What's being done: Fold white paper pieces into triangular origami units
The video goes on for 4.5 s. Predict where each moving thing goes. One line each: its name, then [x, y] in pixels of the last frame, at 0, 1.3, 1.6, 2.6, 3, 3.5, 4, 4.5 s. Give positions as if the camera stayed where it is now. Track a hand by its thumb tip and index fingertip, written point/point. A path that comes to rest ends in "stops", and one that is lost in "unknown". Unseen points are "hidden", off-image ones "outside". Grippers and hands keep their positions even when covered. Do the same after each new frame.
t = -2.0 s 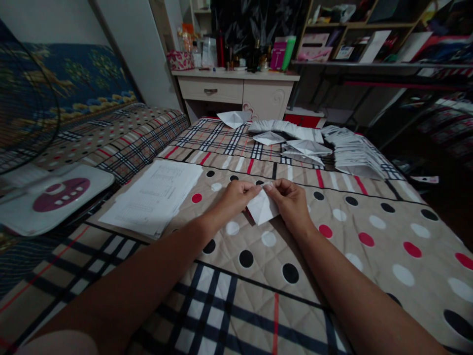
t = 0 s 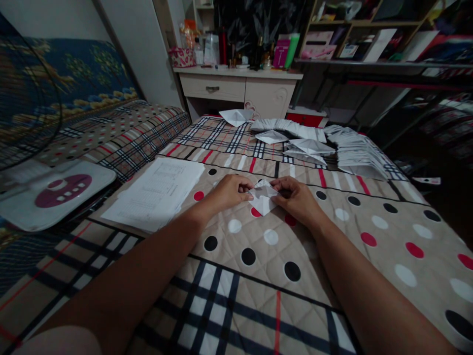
folded white paper boat: [263, 196] [262, 197] [267, 192] [269, 183] [261, 197] [262, 190] [261, 191] [262, 183]
left hand: [253, 199]/[255, 192] [258, 196]/[257, 185] [258, 187]/[257, 186] [250, 182]/[258, 181] [243, 191]/[253, 196] [256, 202]/[254, 199] [252, 194]/[249, 188] [256, 188]/[252, 189]
right hand: [274, 197]/[273, 194] [268, 204]/[270, 188] [270, 196]/[274, 184] [283, 188]/[279, 185] [282, 198]/[272, 198] [268, 199]/[272, 201] [270, 194]/[275, 191] [269, 190]/[272, 193]

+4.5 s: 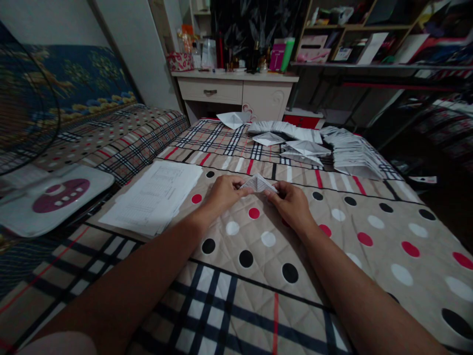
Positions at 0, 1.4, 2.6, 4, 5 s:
folded white paper boat: [259, 184] [263, 178] [257, 180] [246, 190] [262, 191]
left hand: [253, 190]/[249, 191] [240, 165]/[238, 173] [257, 190]/[258, 169] [254, 194]/[254, 186] [267, 204]/[261, 199]
right hand: [265, 191]/[268, 194] [269, 182]/[273, 199] [264, 185]/[265, 203] [253, 193]/[253, 210] [267, 186]/[269, 198]

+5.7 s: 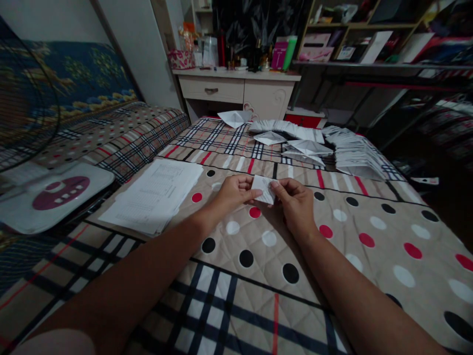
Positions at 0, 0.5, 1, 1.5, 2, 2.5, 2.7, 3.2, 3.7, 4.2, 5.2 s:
folded white paper boat: [262, 189] [255, 191] [255, 198] [259, 184] [259, 186] [260, 182] [259, 186] [257, 186] [260, 192] [258, 192] [255, 181]
left hand: [265, 192]/[260, 183] [254, 177]/[253, 179] [256, 181]/[254, 192] [259, 191]/[262, 174] [264, 187]/[262, 184] [254, 183]/[255, 184] [239, 180]/[249, 181] [255, 198]/[250, 188] [257, 193]/[254, 186] [249, 190]/[250, 187] [264, 186]/[257, 188]
right hand: [269, 183]/[271, 190] [255, 193]/[263, 210] [256, 189]/[259, 203] [268, 184]/[265, 186] [267, 188]/[262, 187] [271, 189]/[264, 187] [278, 187]/[270, 183] [265, 194]/[266, 192] [267, 191]/[274, 191] [272, 193]/[270, 188] [272, 183]/[277, 180]

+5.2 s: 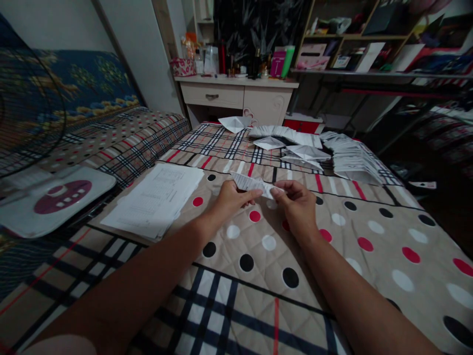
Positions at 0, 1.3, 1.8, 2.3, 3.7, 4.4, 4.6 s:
folded white paper boat: [255, 185] [261, 189] [260, 191] [261, 190] [307, 156] [359, 183] [355, 182]
left hand: [264, 191]/[257, 193] [250, 191]/[254, 181] [245, 188]/[255, 181] [252, 188]/[255, 182] [252, 188]/[256, 188] stops
right hand: [271, 188]/[276, 184] [274, 191]/[272, 185] [280, 192]/[276, 193] [279, 187]/[277, 191] [323, 149]/[321, 150] [380, 186]/[371, 182] [376, 184]/[366, 182]

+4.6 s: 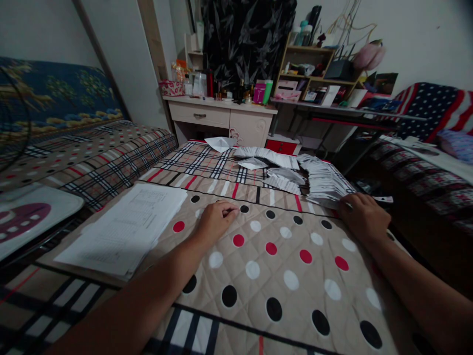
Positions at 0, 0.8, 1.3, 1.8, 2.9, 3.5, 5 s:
left hand: [237, 210]/[240, 211] [237, 211]/[240, 211] [237, 212]/[240, 212] [237, 211]/[241, 211] [238, 211]/[241, 212] [235, 211]/[240, 208] [117, 262]/[113, 261]
right hand: [344, 203]/[336, 201] [328, 199]/[331, 199] [294, 192]/[291, 179] [296, 174]/[294, 173] [291, 178]/[290, 176] [235, 237]/[231, 230] [236, 237]/[232, 236]

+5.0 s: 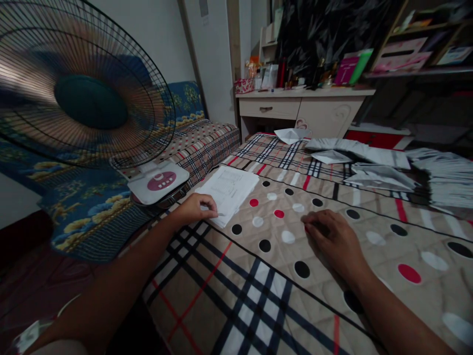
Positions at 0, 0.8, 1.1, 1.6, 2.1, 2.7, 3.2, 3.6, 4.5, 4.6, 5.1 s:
printed white paper sheets: [227, 192] [227, 192] [227, 192] [228, 193] [230, 193] [240, 198] [245, 195] [251, 197] [255, 202] stops
left hand: [218, 214]/[215, 213] [221, 216]/[218, 212] [226, 226]/[219, 214] [226, 211]/[222, 201] [226, 194]/[216, 176] [235, 194]/[228, 177] [228, 182]/[229, 179] [229, 181]/[233, 180] [236, 184]/[236, 184] [234, 183]/[233, 184] [237, 185]/[232, 185]
right hand: [310, 225]/[305, 223] [309, 225]/[305, 223] [310, 224]/[305, 223] [310, 224]/[306, 223] [310, 224]/[304, 222] [310, 225]/[305, 223] [309, 337]/[287, 320] unknown

